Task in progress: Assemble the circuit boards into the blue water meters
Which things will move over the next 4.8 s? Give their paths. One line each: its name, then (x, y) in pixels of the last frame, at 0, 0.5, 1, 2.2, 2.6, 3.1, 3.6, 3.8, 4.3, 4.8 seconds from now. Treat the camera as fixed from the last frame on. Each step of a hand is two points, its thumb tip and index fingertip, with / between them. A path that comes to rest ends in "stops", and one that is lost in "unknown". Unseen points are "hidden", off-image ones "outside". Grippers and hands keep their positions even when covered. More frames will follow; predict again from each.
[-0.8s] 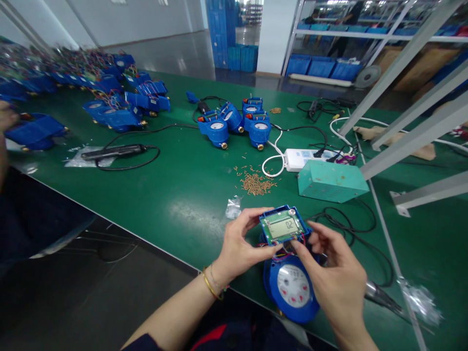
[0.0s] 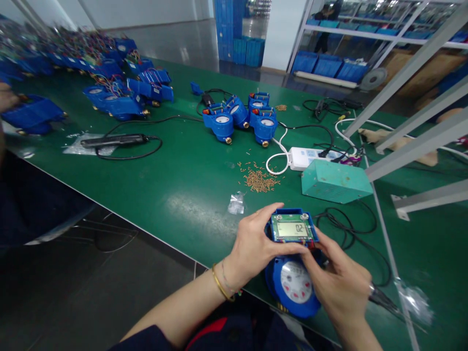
left hand: (309, 253)/(285, 205) (310, 250)/(292, 215) (309, 247)/(295, 213) (310, 247)/(290, 214) (311, 248)/(293, 214) (307, 245)/(288, 212) (309, 247)/(290, 212) (311, 250)/(291, 212) (308, 248)/(287, 212) (302, 243)/(286, 213)
right hand: (301, 243)/(309, 226) (320, 259)/(331, 249) (321, 262)/(312, 250) (321, 250)/(320, 244) (318, 244)/(314, 244) (312, 239)/(310, 242) (315, 242)/(310, 243) (313, 243)/(309, 244) (306, 241)/(305, 244) (304, 242)/(305, 238)

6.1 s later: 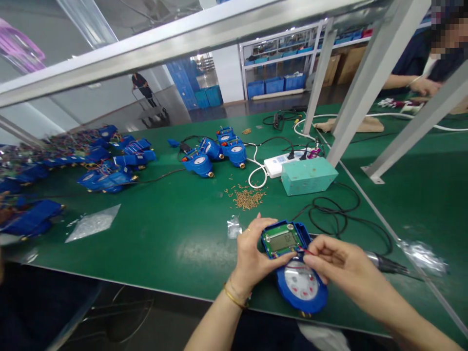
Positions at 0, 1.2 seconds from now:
right hand: (302, 254)/(309, 261) (301, 234)/(310, 245)

